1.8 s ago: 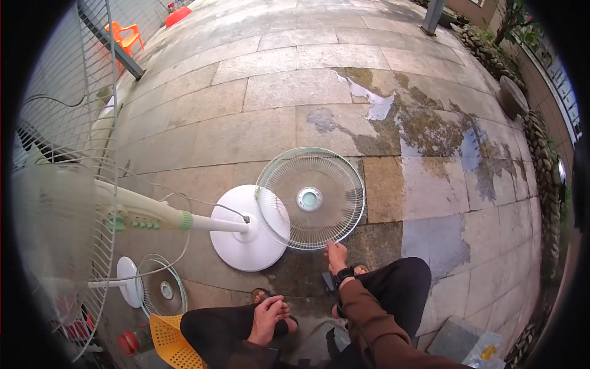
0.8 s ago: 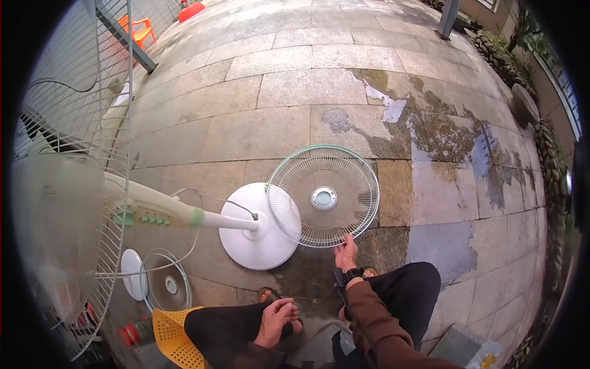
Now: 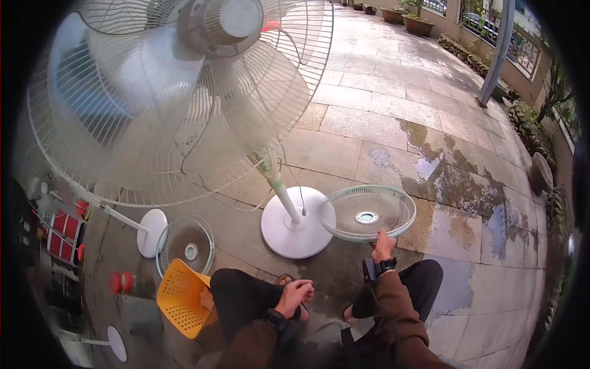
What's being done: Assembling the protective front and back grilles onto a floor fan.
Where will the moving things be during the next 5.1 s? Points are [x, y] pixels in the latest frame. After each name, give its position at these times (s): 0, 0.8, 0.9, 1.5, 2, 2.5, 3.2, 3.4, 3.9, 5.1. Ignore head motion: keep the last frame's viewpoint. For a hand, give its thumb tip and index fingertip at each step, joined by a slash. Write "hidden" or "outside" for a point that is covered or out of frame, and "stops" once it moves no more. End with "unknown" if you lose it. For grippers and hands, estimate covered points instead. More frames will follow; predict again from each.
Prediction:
round wire fan grille with mint green rim: [367, 216] [358, 247] [351, 251] [335, 267] [322, 268] [314, 273] [307, 277] [304, 277] [309, 277] [316, 275]
left hand: [308, 284]/[310, 282] [317, 276]/[321, 276] [316, 277]/[320, 277] [314, 282]/[317, 279] [313, 283]/[316, 280] [313, 283]/[315, 280] [281, 266]/[269, 248] [286, 266]/[283, 247] [293, 266]/[291, 258] [299, 269]/[296, 261]
right hand: [381, 229]/[380, 231] [400, 237]/[402, 241] [394, 247]/[398, 246] [366, 259]/[370, 256] [345, 263]/[356, 255] [333, 259]/[335, 245] [330, 260]/[326, 249] [325, 264]/[320, 252] [333, 266]/[324, 257] [340, 264]/[333, 255]

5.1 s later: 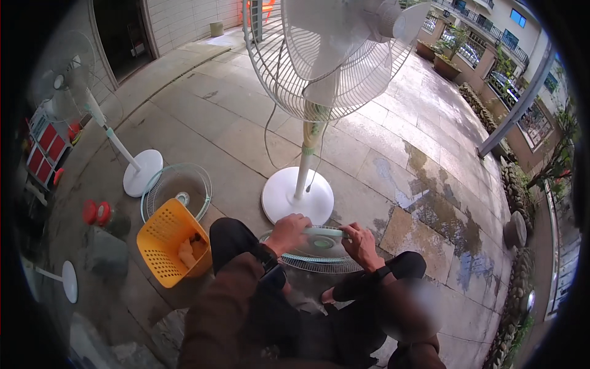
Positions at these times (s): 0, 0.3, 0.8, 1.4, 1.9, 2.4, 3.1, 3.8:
round wire fan grille with mint green rim: [322, 244] [320, 247] [322, 248] [320, 252] [323, 246] [321, 242] [292, 211] [274, 197]
left hand: [308, 236]/[308, 227] [307, 235]/[312, 228] [306, 238]/[314, 232] [308, 242]/[315, 232] [317, 242]/[318, 226] [270, 224]/[268, 205] [245, 236]/[242, 230] [240, 233]/[236, 230]
right hand: [344, 240]/[341, 229] [345, 241]/[342, 230] [352, 245]/[350, 236] [360, 248]/[357, 241] [366, 248]/[366, 244] [362, 237]/[362, 237] [333, 200]/[333, 201] [311, 191]/[312, 190]

